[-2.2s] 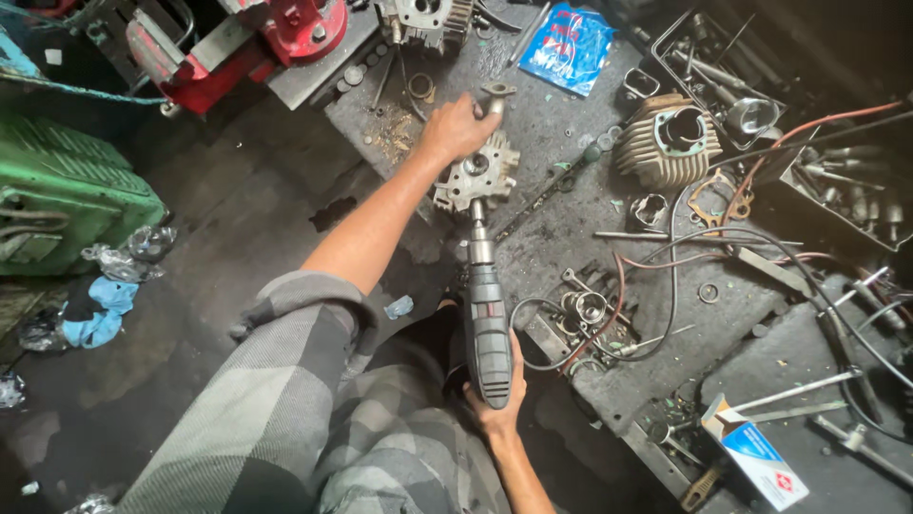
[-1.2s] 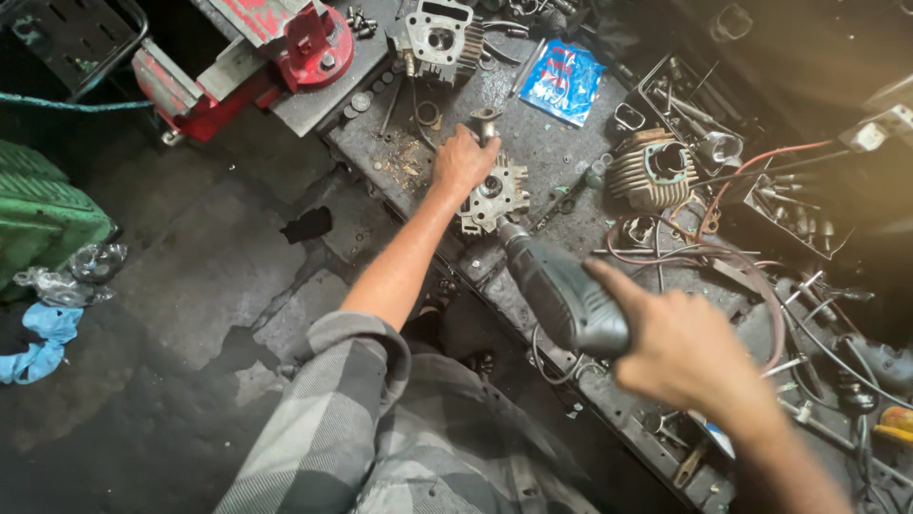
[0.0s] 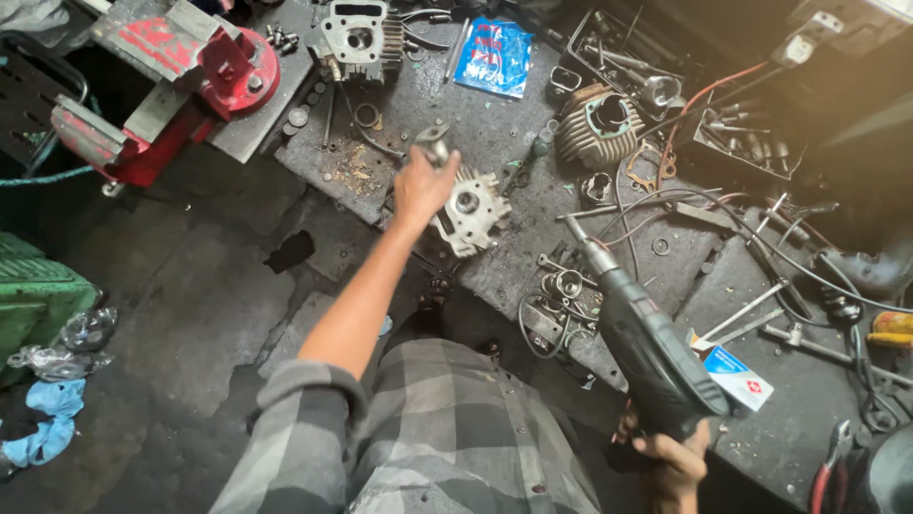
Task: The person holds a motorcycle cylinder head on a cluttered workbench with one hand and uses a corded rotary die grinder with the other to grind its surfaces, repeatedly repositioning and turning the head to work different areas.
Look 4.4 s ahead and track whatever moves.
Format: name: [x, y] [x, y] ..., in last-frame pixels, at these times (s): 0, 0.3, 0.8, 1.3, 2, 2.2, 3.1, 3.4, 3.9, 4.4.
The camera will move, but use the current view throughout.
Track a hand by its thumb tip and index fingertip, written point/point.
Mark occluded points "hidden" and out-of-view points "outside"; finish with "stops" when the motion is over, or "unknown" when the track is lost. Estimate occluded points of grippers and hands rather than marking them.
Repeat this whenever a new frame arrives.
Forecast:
dark grey corded drill grinder: [645, 343] [583, 297] [509, 219] [547, 259] [614, 340] [628, 292] [437, 289] [545, 330] [633, 386] [607, 309]
silver cylinder head with intake pipe: [468, 210] [491, 227] [467, 234] [483, 235] [494, 234] [495, 233] [491, 228] [498, 234] stops
left hand: [455, 155]/[428, 155] [451, 230]/[434, 231] [418, 260]/[418, 256] [406, 249]/[403, 233] [399, 174]/[422, 173] [415, 177]/[438, 187] [418, 190]/[411, 205] [417, 192]/[414, 203] [376, 221]/[384, 207] [409, 179]/[430, 187]
right hand: [651, 448]/[644, 397] [594, 372]/[625, 313] [548, 288]/[522, 230] [568, 323]/[586, 264] [684, 437]/[671, 335] [692, 375]/[659, 266] [471, 308]/[481, 246] [630, 420]/[594, 314] [644, 483]/[656, 440] [647, 402]/[639, 304]

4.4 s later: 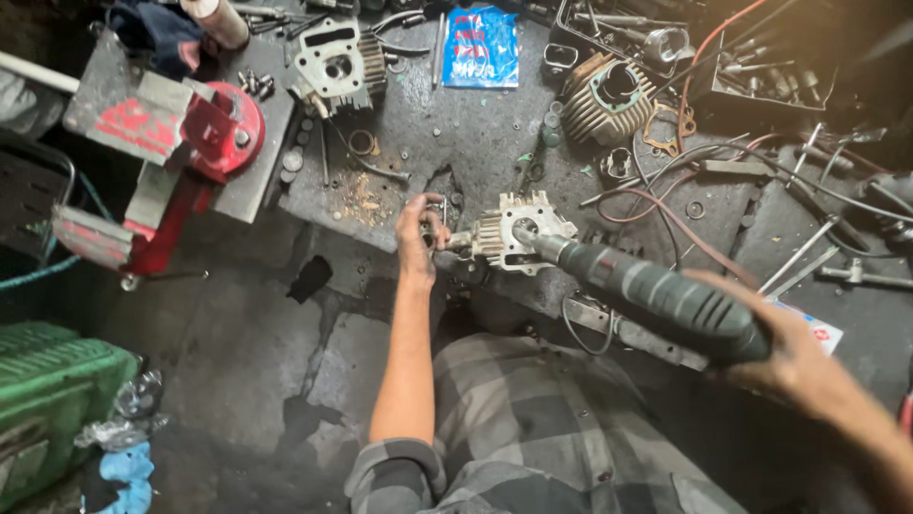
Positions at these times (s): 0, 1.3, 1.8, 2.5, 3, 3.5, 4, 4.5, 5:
dark grey corded drill grinder: [656, 293] [640, 246] [717, 353] [671, 311] [637, 290] [648, 262] [582, 253] [640, 275] [641, 218]
silver cylinder head with intake pipe: [519, 234] [511, 229] [512, 226] [519, 216] [515, 211] [517, 210] [508, 203] [518, 211] [520, 207]
left hand: [418, 198]/[440, 200] [427, 192]/[438, 205] [413, 206]/[424, 217] [466, 161]/[463, 144] [529, 149]/[523, 135] [518, 138]/[519, 129] [491, 128]/[492, 114] [514, 138]/[506, 122] [517, 140]/[504, 127]
right hand: [720, 384]/[690, 282] [735, 287]/[642, 201] [778, 458]/[731, 399] [728, 398]/[711, 326] [703, 349]/[696, 277] [704, 310]/[676, 223] [649, 282]/[611, 238] [674, 312]/[676, 273] [727, 254]/[673, 185]

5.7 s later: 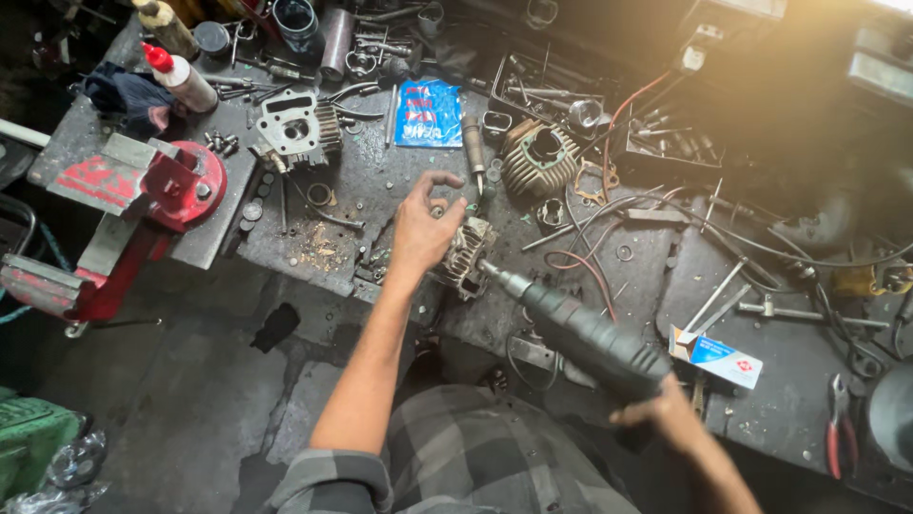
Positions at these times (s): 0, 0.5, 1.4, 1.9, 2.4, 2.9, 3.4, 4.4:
dark grey corded drill grinder: [592, 340] [564, 233] [576, 371] [592, 222] [511, 346] [603, 351] [566, 221] [603, 393]
left hand: [462, 202]/[456, 183] [456, 196]/[451, 184] [460, 208]/[457, 203] [458, 200]/[455, 193] [456, 202]/[449, 192] [458, 211]/[457, 207] [457, 202]/[455, 195] [420, 242]/[425, 214]
right hand: [625, 409]/[621, 352] [655, 253]/[598, 213] [606, 449]/[603, 379] [680, 249]/[639, 212] [568, 403]/[529, 302] [641, 426]/[634, 388] [657, 239]/[602, 197] [610, 473]/[604, 434]

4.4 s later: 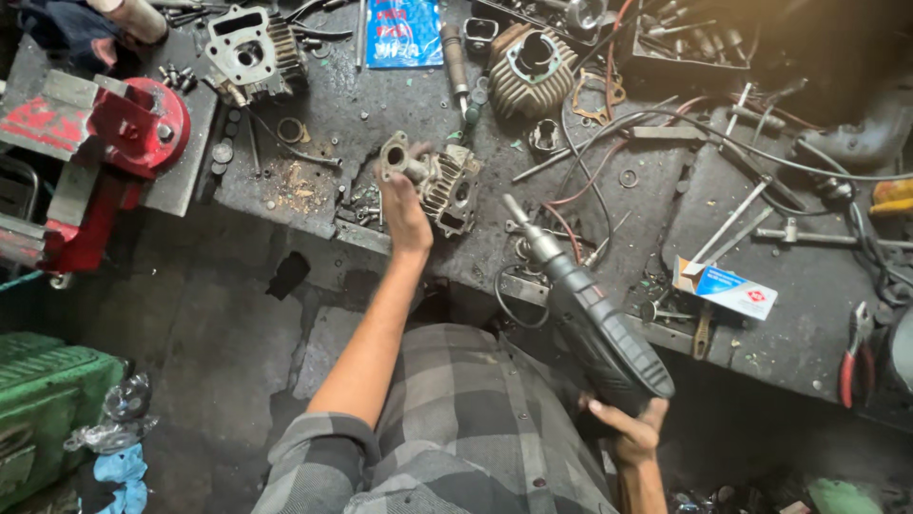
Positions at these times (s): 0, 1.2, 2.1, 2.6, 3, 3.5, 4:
dark grey corded drill grinder: [599, 328] [551, 334] [541, 169] [547, 308] [496, 314] [631, 353] [689, 352]
silver cylinder head with intake pipe: [448, 187] [432, 192] [424, 191] [413, 191] [394, 180] [405, 123] [376, 30]
left hand: [395, 176]/[403, 145] [429, 133]/[409, 115] [414, 131]/[391, 116] [398, 131]/[377, 117] [368, 122]/[347, 109] [376, 43]/[340, 23] unknown
right hand: [602, 406]/[599, 369] [581, 410]/[584, 333] [643, 206]/[550, 137] [568, 382]/[553, 361] [511, 383]/[521, 309] [608, 420]/[606, 367] [600, 397]/[595, 344]

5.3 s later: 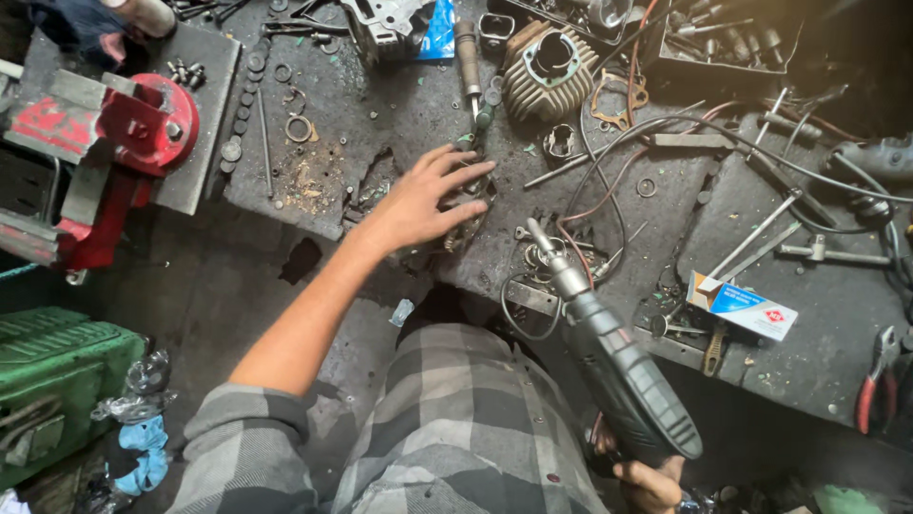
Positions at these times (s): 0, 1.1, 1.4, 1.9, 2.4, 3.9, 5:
dark grey corded drill grinder: [625, 374] [520, 312] [514, 344] [598, 352] [576, 322] [588, 322] [527, 320]
grey cylinder head with spark plug: [454, 211] [456, 192] [463, 196] [457, 212] [441, 196] [434, 192] [442, 182]
left hand: [480, 209]/[487, 167] [481, 178]/[482, 170] [480, 172]/[478, 165] [452, 178]/[449, 148] [443, 155]/[448, 146] [430, 134]/[435, 126] [434, 143]/[436, 135]
right hand: [627, 473]/[618, 419] [580, 391]/[543, 283] [566, 427]/[531, 310] [610, 431]/[625, 369] [604, 414]/[600, 351] [606, 410]/[618, 325] [556, 379]/[555, 304]

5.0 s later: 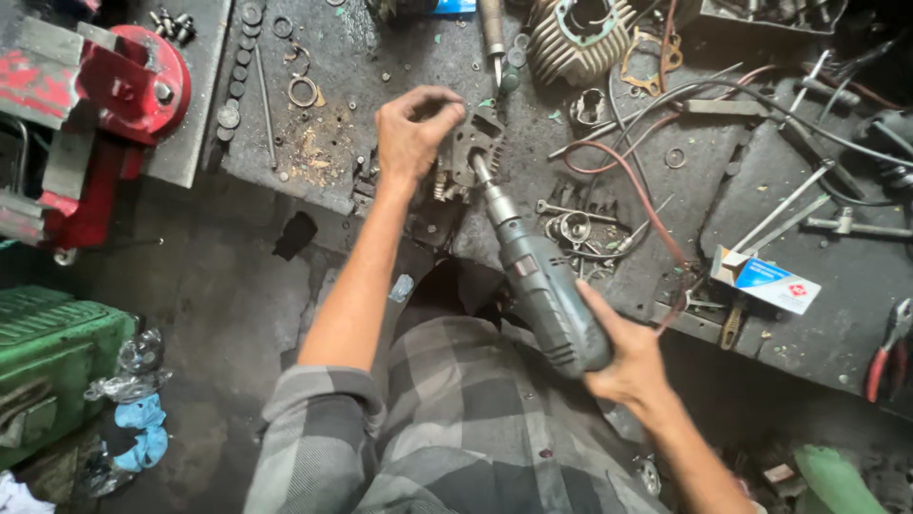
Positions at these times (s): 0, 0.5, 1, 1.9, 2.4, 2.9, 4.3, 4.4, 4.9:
dark grey corded drill grinder: [551, 297] [605, 296] [603, 245] [641, 244] [572, 281] [609, 262] [602, 75] [568, 41] [484, 236]
grey cylinder head with spark plug: [472, 151] [470, 145] [468, 150] [520, 151] [497, 137] [496, 143] [452, 144] stops
left hand: [453, 108]/[454, 100] [449, 104]/[448, 101] [468, 111]/[461, 106] [532, 147]/[528, 131] [520, 126]/[511, 124] [514, 159]/[507, 131] [427, 114]/[431, 100] [429, 112]/[432, 97] [417, 118]/[420, 106]
right hand: [580, 356]/[581, 281] [633, 386]/[639, 311] [651, 322]/[635, 226] [700, 323]/[684, 274] [639, 362]/[610, 256] [635, 337]/[620, 306] [700, 118]/[675, 100] [682, 65]/[648, 47] [563, 278]/[517, 193]

